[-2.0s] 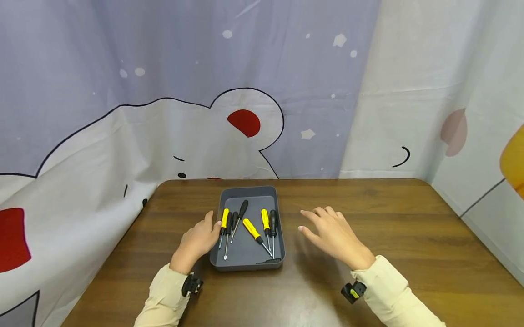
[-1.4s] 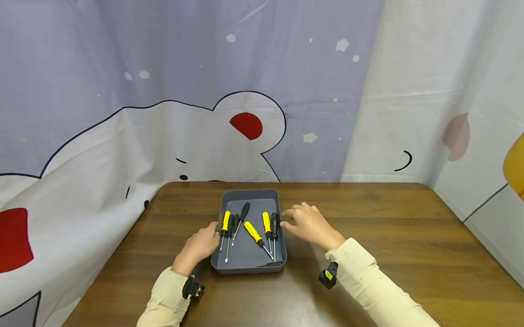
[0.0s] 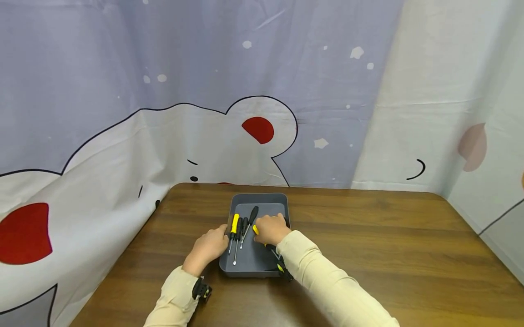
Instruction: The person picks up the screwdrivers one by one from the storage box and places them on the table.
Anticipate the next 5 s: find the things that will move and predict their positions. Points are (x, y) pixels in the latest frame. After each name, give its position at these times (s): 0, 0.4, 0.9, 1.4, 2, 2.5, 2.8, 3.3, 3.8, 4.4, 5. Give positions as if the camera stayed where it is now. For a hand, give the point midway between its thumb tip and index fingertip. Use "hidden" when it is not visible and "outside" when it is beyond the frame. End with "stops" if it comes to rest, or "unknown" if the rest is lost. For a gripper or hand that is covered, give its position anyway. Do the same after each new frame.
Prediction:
yellow-handled screwdriver: (264, 242) (264, 241) (264, 241) (266, 239) (272, 231) (295, 226) (315, 224) (341, 227) (365, 232) (380, 241) (380, 243)
right hand: (259, 235) (259, 236) (260, 234) (260, 231) (267, 225) (291, 220) (311, 218) (333, 220) (353, 223) (369, 231) (369, 234)

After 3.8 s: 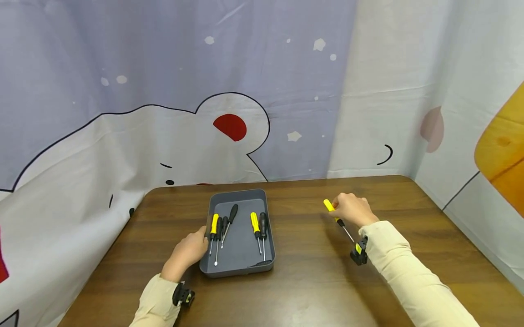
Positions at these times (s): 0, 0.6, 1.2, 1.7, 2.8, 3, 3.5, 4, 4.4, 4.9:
yellow-handled screwdriver: (338, 220) (353, 227) stops
right hand: (329, 212) (344, 218) (344, 221) (344, 221) (333, 204) (323, 202) (297, 201) (278, 205) (268, 211) (260, 216)

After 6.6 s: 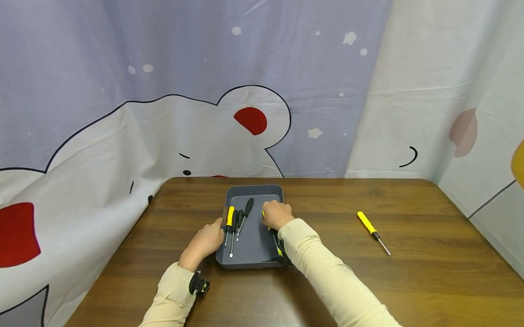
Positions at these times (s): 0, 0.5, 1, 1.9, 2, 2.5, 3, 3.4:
yellow-handled screwdriver: (271, 228) (271, 229) (270, 227) (270, 226) (270, 225) (277, 221) (292, 219) (306, 219)
right hand: (265, 220) (266, 221) (265, 221) (263, 217) (264, 216) (272, 215) (286, 213) (300, 213)

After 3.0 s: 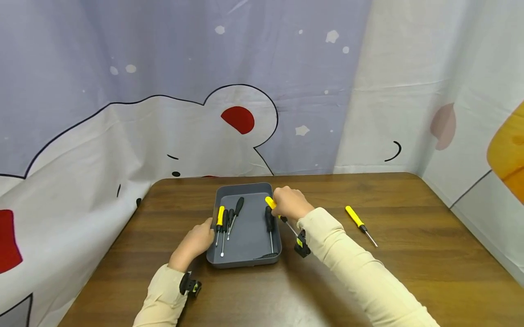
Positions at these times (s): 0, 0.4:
yellow-handled screwdriver: (281, 216) (295, 216)
right hand: (275, 210) (289, 210)

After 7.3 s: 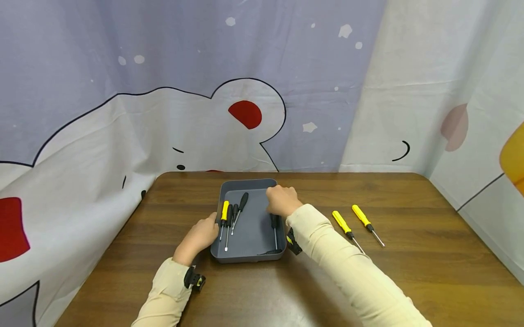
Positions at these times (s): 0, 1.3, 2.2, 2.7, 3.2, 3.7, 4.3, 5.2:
black-handled screwdriver: (274, 224) (273, 226) (272, 227) (271, 225) (269, 222) (274, 220) (284, 215) (320, 212)
right hand: (269, 207) (266, 212) (265, 212) (266, 214) (263, 214) (267, 211) (278, 208) (314, 206)

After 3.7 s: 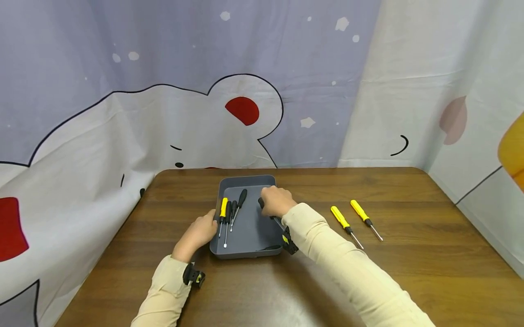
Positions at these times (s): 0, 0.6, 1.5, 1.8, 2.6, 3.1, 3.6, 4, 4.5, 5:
black-handled screwdriver: (273, 216) (283, 212) (318, 208) (329, 209) (352, 217) (358, 220) stops
right hand: (266, 208) (276, 205) (313, 202) (322, 203) (344, 208) (351, 212) (351, 213) (351, 212) (349, 207) (340, 197)

